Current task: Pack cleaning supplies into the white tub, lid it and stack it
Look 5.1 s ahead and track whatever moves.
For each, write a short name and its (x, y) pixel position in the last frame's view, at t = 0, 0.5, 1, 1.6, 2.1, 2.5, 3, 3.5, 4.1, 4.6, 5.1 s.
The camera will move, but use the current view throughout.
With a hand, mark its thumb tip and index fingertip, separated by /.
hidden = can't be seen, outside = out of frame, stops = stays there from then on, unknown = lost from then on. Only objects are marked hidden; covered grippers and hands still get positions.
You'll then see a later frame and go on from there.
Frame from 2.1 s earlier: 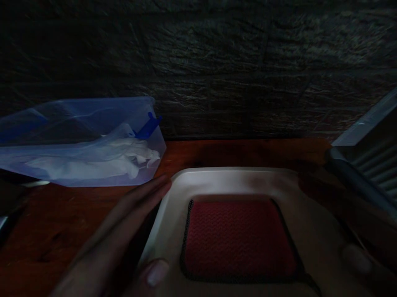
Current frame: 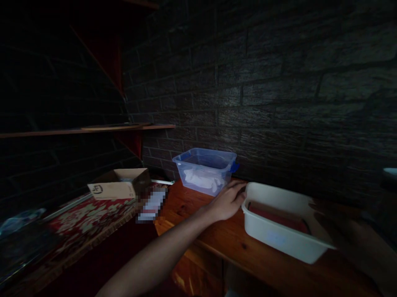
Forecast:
white disposable glove: (203, 176) (203, 176) (204, 176) (199, 169) (208, 149) (256, 141) (300, 174) (279, 173) (280, 173) (284, 183) (276, 180)
left hand: (245, 192)/(250, 184) (198, 158)/(197, 158) (200, 164)/(200, 162) (198, 159)/(197, 159) (214, 133)/(211, 133) (258, 110)/(253, 116) (286, 131)/(287, 138) (274, 142)/(273, 141) (273, 146)/(269, 149) (274, 144)/(269, 154) (288, 153)/(286, 156)
right hand: (321, 216)/(309, 206) (229, 157)/(228, 159) (199, 170)/(201, 169) (199, 162)/(200, 161) (207, 135)/(208, 138) (260, 104)/(259, 116) (311, 127)/(307, 143) (301, 141)/(296, 157) (296, 144)/(297, 161) (299, 145)/(302, 165) (285, 160)/(286, 168)

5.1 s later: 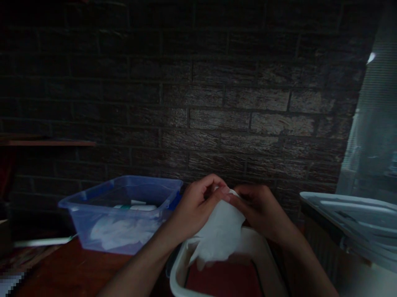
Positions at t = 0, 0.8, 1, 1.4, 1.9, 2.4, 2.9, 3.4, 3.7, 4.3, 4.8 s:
white disposable glove: (220, 227) (248, 220) (255, 215) (264, 213) (251, 217) (257, 222) (269, 222) (267, 237) (250, 226) (276, 219) (257, 238)
left hand: (229, 189)/(228, 193) (234, 217)/(229, 226) (231, 229)/(229, 228) (226, 225)/(219, 224) (227, 221)/(234, 205) (241, 247)/(237, 240) (234, 275)/(236, 257) (221, 217)/(230, 193) (248, 255)/(249, 237) (238, 269)/(245, 260) (224, 242)/(238, 204)
right hand: (227, 198)/(230, 207) (263, 168)/(259, 181) (272, 167)/(266, 179) (289, 164)/(281, 179) (259, 171)/(256, 185) (282, 164)/(276, 181) (303, 162)/(296, 182) (266, 176)/(261, 188) (261, 172)/(256, 183) (318, 159)/(308, 179) (245, 183)/(243, 198)

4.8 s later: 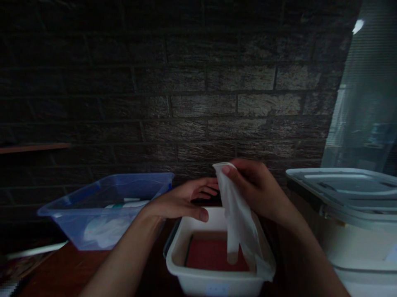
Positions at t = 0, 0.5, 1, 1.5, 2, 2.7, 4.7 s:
white disposable glove: (241, 219) (198, 193) (190, 185) (179, 182) (192, 197) (212, 212) (220, 234)
left hand: (211, 227)/(225, 189) (198, 164)/(200, 164) (166, 150)/(166, 149) (156, 151)/(155, 149) (188, 161)/(191, 159) (215, 182)/(214, 182) (206, 214)/(207, 217)
right hand: (227, 168)/(228, 182) (203, 208)/(201, 189) (207, 211)/(212, 218) (206, 206)/(209, 235) (214, 188)/(221, 167) (217, 171)/(220, 188) (237, 216)/(244, 225)

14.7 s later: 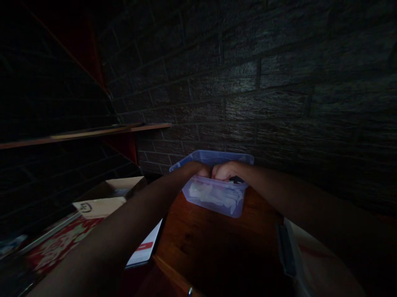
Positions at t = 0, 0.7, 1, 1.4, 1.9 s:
white disposable glove: (211, 190) (288, 134) outside outside outside
right hand: (207, 181)/(210, 182) (293, 74)/(289, 98) outside unknown

